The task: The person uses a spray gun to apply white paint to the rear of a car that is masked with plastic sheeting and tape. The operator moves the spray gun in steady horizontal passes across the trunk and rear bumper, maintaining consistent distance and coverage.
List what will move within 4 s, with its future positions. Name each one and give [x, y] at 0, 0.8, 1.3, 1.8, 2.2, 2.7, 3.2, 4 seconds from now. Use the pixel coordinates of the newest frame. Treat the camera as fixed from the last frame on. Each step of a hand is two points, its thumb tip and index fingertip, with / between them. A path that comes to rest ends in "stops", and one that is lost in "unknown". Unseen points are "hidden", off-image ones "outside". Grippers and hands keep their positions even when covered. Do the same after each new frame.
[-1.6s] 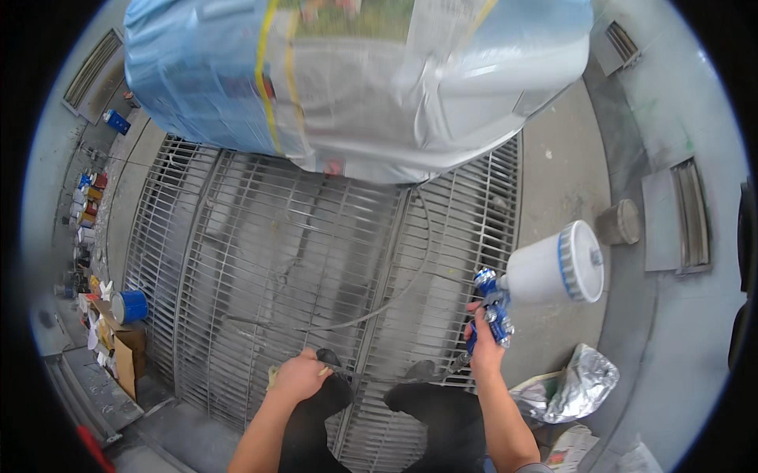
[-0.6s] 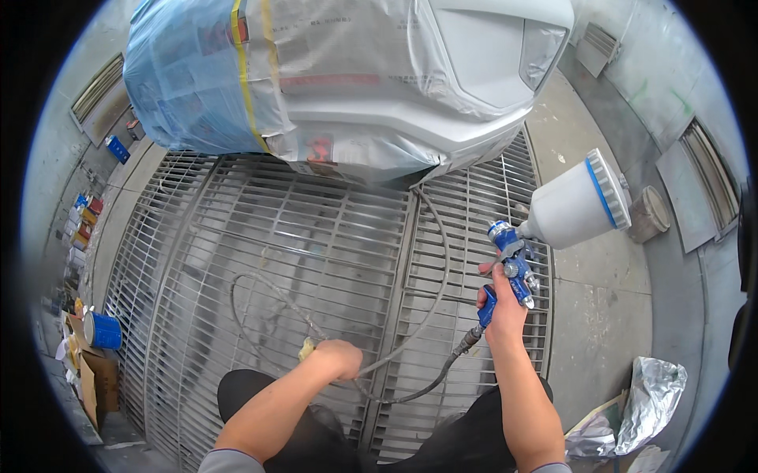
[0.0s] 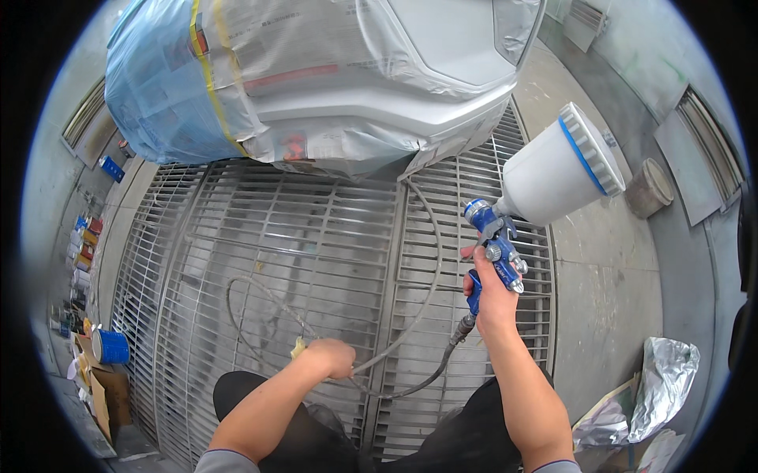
blue spray gun with white cup: [516, 203] [517, 200] [516, 198] [507, 196] [483, 197] [373, 163] [340, 148] [324, 91]
gray air hose: [373, 361] [375, 360] [376, 359] [379, 356] [381, 349] [316, 326] [314, 322] [308, 324]
yellow tack cloth: [298, 349] [301, 346] [305, 346] [309, 346] stops
left hand: [350, 377]/[341, 367] [352, 375]/[342, 366] [355, 374]/[343, 367] [357, 372]/[348, 364] [359, 368]/[359, 361] [344, 367]/[350, 361] [348, 366]/[354, 360] [340, 365]/[348, 361]
right hand: [478, 248]/[473, 246] [482, 240]/[473, 244] [482, 238]/[472, 243] [478, 238]/[471, 243] [457, 246]/[454, 251] [350, 220]/[348, 225] [322, 203]/[325, 208] [302, 156]/[313, 165]

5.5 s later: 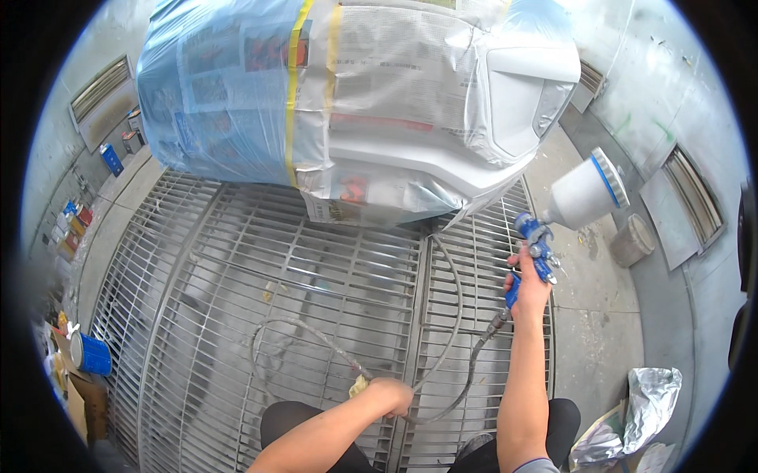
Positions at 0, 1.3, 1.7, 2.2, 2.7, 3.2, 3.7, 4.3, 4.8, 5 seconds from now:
blue spray gun with white cup: [554, 219] [472, 189] [495, 216] [453, 238] [480, 253] [560, 251] [561, 212] [543, 215] [580, 197] [564, 203]
gray air hose: [360, 368] [350, 366] [344, 368] [318, 371] [304, 370] [424, 389] [515, 354] [583, 337] [556, 346] [552, 351]
yellow tack cloth: [359, 387] [354, 386] [342, 387] [318, 391] [317, 390] [352, 377] [484, 418] [589, 383] [518, 382] [512, 388]
left hand: [393, 415]/[389, 414] [404, 411]/[391, 406] [392, 412]/[380, 406] [376, 412]/[361, 408] [363, 406]/[365, 406] [416, 394]/[400, 392] [510, 377]/[494, 386] [584, 353]/[578, 358] [552, 358]/[541, 362] [543, 363]/[535, 365]
right hand: [525, 247]/[522, 247] [442, 237]/[441, 239] [463, 253]/[459, 258] [418, 269]/[415, 274] [441, 277]/[440, 273] [532, 266]/[526, 267] [546, 229]/[540, 231] [540, 237]/[535, 244] [577, 221]/[574, 228] [561, 230]/[557, 236]

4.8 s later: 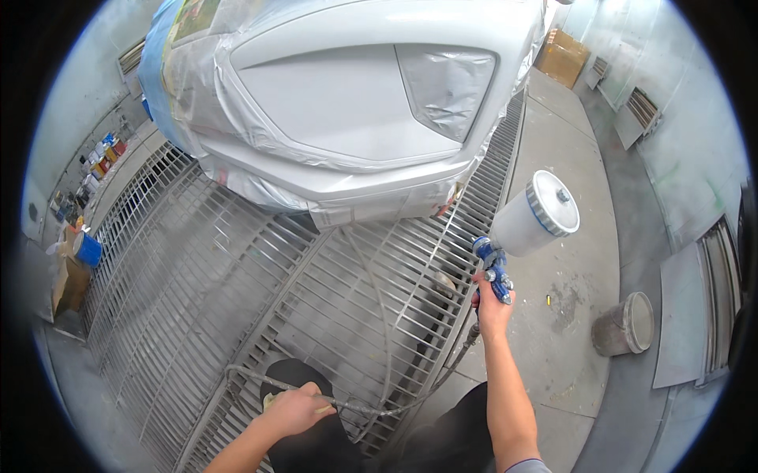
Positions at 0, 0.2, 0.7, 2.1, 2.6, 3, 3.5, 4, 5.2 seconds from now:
blue spray gun with white cup: [503, 240] [473, 241] [513, 236] [524, 202] [408, 198] [396, 200] [515, 191] [515, 177] [482, 166]
gray air hose: [358, 408] [353, 409] [353, 395] [353, 398] [344, 405] [346, 407] [344, 395] [345, 391] [350, 406]
left hand: [333, 414]/[326, 410] [323, 411]/[321, 407] [325, 408]/[324, 408] [324, 397]/[325, 399] [318, 401]/[317, 401] [321, 406]/[319, 406] [315, 401]/[317, 400] [315, 399]/[317, 398] [325, 411]/[326, 408]
right hand: [480, 274]/[477, 281] [450, 277]/[446, 283] [485, 259]/[480, 264] [501, 238]/[499, 251] [387, 254]/[398, 239] [382, 254]/[378, 254] [485, 225]/[481, 233] [485, 215]/[485, 224] [466, 223]/[468, 234]

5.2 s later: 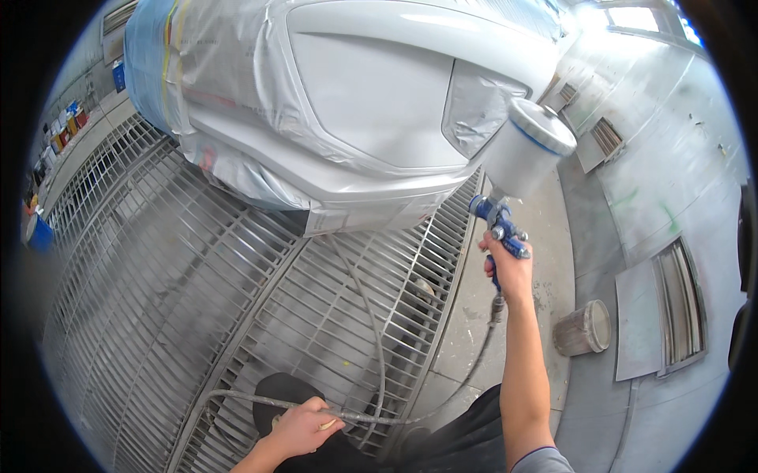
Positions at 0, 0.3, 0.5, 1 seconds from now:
blue spray gun with white cup: [506, 187] [534, 216] [496, 221] [420, 215]
gray air hose: [367, 419] [357, 409] [356, 422] [349, 422]
yellow tack cloth: [277, 422] [267, 433] [270, 445] [276, 456]
left hand: [342, 427]/[340, 424] [332, 429]/[327, 427] [334, 440]/[330, 437] [340, 443]/[333, 441]
right hand: [488, 236]/[485, 246] [501, 242]/[495, 253] [467, 254]/[462, 262] [383, 255]/[379, 260]

